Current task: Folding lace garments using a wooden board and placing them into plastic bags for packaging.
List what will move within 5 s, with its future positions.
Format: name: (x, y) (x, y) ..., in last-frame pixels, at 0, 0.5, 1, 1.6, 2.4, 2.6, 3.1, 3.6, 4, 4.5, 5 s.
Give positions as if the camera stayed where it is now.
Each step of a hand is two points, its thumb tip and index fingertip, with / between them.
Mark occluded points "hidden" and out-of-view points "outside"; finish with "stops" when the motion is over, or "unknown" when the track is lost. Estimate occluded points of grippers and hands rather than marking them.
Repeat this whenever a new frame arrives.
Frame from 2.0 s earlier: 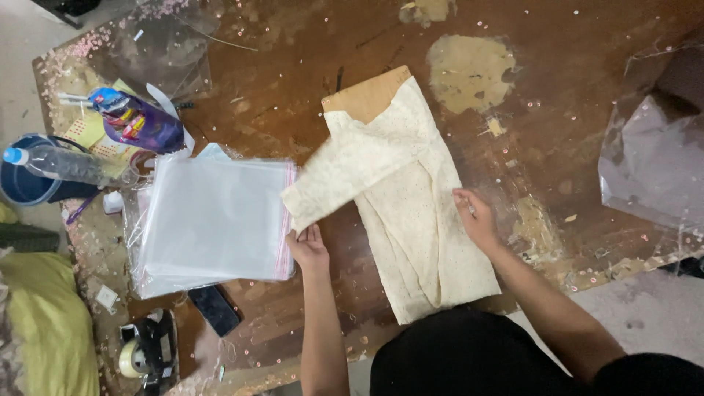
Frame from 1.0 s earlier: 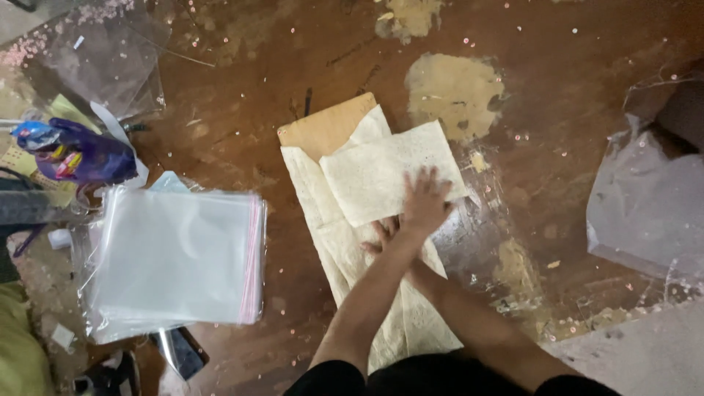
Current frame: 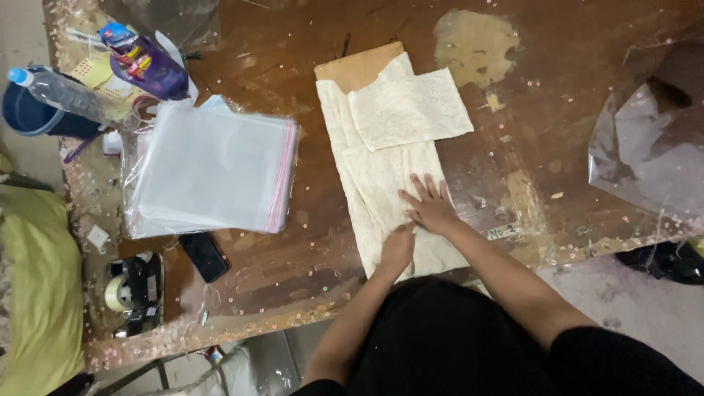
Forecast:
cream lace garment: (396, 171) (395, 172) (369, 129) (368, 114) (397, 196) (403, 198) (405, 198) (412, 200) (405, 196) (399, 172) (411, 171)
wooden folding board: (357, 68) (357, 68) (357, 68) (357, 68) (440, 256) (442, 256) (452, 254) (457, 260) (439, 260) (435, 239) (435, 239)
left hand: (414, 235)/(417, 222) (346, 248)/(363, 220) (334, 151)/(335, 154) (332, 121)/(318, 124) (369, 243)/(359, 239) (370, 242)/(358, 240) (382, 247)/(378, 244) (390, 251)/(387, 250) (380, 243)/(372, 242) (380, 224)/(369, 207) (432, 187)/(434, 168)
right hand: (408, 207)/(404, 187) (461, 207)/(446, 185) (414, 128)/(413, 129) (400, 101)/(412, 101) (443, 193)/(443, 177) (465, 162)/(466, 163) (459, 205)/(468, 195) (461, 203)/(464, 204) (456, 202)/(462, 200) (447, 181)/(441, 172) (438, 251)/(432, 256)

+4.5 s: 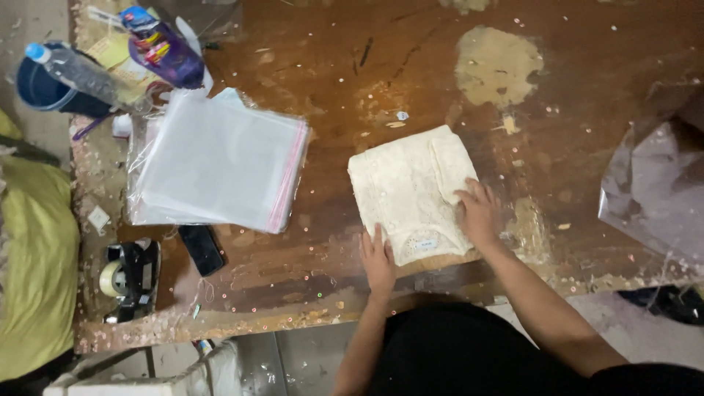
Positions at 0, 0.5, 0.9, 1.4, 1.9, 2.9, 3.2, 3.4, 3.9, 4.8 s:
cream lace garment: (412, 194) (425, 194) (425, 194) (425, 194) (429, 194) (441, 215) (441, 224) (438, 222) (433, 214) (546, 277)
wooden folding board: (440, 262) (440, 262) (473, 297) (600, 207) (586, 183) stops
clear plastic bag: hidden hidden hidden hidden hidden hidden hidden (231, 165) (228, 158) (379, 228)
left hand: (388, 242)/(378, 224) (444, 210)/(448, 191) (443, 205)/(445, 182) (365, 171)/(344, 168) (371, 171)/(349, 154) (459, 245)/(440, 222) (403, 249)/(408, 234) (301, 208)/(297, 202) (268, 198)/(268, 199) (449, 248)/(445, 227)
right hand: (460, 206)/(455, 196) (443, 274)/(436, 277) (516, 323)/(507, 326) (645, 259)/(644, 256) (435, 224)/(427, 202) (429, 225)/(445, 212) (432, 220)/(449, 212) (430, 219)/(453, 212) (431, 215)/(451, 214) (537, 273)/(553, 279)

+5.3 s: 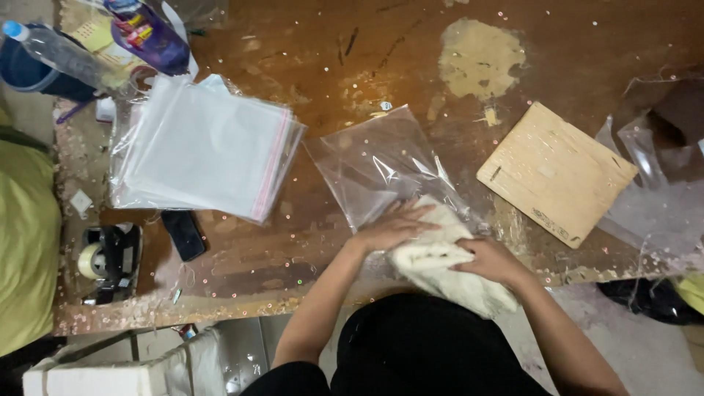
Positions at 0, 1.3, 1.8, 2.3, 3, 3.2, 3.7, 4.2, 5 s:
cream lace garment: (449, 259) (433, 195) (428, 201) (434, 215) (419, 211) (423, 190) (414, 180) (415, 198) (403, 171)
clear plastic bag: (380, 176) (426, 194) (428, 200) (432, 212) (417, 210) (421, 186) (414, 178) (413, 193) (408, 178)
left hand: (423, 225)/(442, 226) (376, 218)/(380, 226) (409, 205)/(409, 185) (421, 201)/(423, 181) (407, 232)/(391, 209) (456, 210)/(445, 187) (394, 253)/(374, 229) (368, 250)/(363, 233) (371, 243)/(372, 238)
right hand: (449, 265)/(451, 247) (429, 213)/(445, 200) (441, 202)/(463, 182) (395, 272)/(383, 249) (455, 242)/(469, 221) (434, 236)/(421, 230) (473, 224)/(484, 216) (464, 246)/(464, 249) (382, 251)/(376, 243)

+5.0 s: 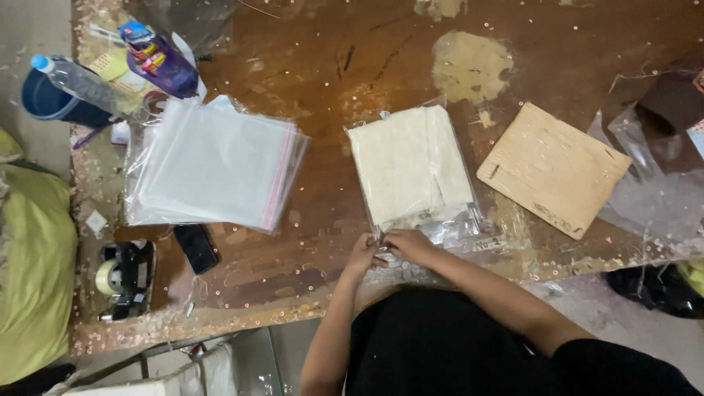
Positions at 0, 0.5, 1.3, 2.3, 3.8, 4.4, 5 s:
cream lace garment: (409, 165) (409, 165) (409, 165) (397, 178) hidden hidden hidden
clear plastic bag: (411, 176) (406, 179) (403, 184) (399, 184) hidden hidden hidden
left hand: (380, 244)/(380, 240) (365, 233)/(367, 235) (360, 253)/(359, 249) (373, 240)/(378, 229) (418, 258)/(427, 248) outside outside
right hand: (391, 250)/(384, 244) (430, 259)/(429, 252) (459, 244)/(460, 243) (427, 222)/(435, 207) (464, 236)/(459, 233) outside outside

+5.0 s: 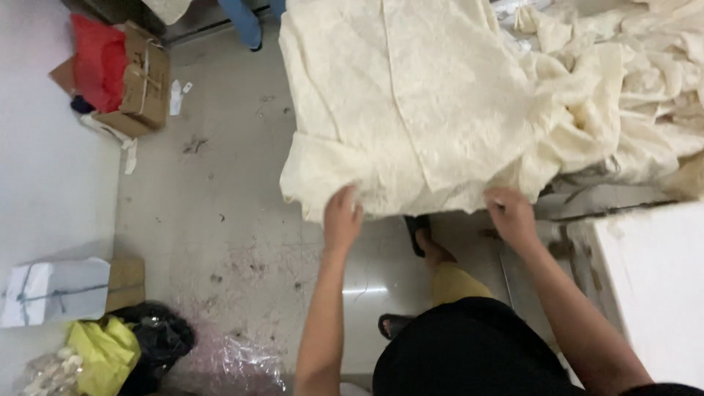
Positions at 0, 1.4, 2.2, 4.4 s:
cream lace garment: (407, 105) (409, 102) (337, 166) outside
left hand: (360, 202)/(356, 185) (312, 40)/(306, 67) (235, 299)/(235, 276) unknown
right hand: (488, 199)/(485, 193) (477, 24)/(490, 31) (342, 114)/(353, 102) outside

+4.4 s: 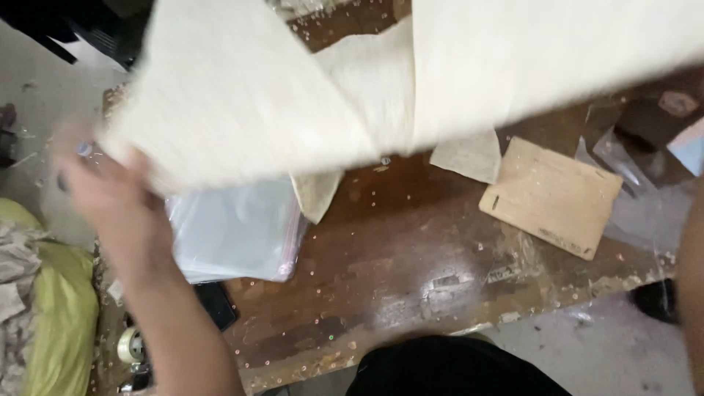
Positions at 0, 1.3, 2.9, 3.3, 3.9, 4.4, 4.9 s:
wooden folding board: (550, 198) (550, 198) (595, 150) (540, 118) (386, 138) (385, 147) (385, 147)
cream lace garment: (374, 82) (411, 206) (414, 212) stops
left hand: (135, 141)/(100, 123) (345, 288)/(329, 273) (396, 283)/(390, 272) (386, 256)/(377, 243) (364, 183)/(353, 185) (353, 226)/(344, 220) (324, 294)/(312, 288)
right hand: (674, 51)/(695, 28) (505, 252)/(516, 240) (646, 184)/(653, 180) (623, 94)/(615, 100) (414, 102)/(420, 86) (390, 215)/(389, 197) (318, 276)/(313, 258)

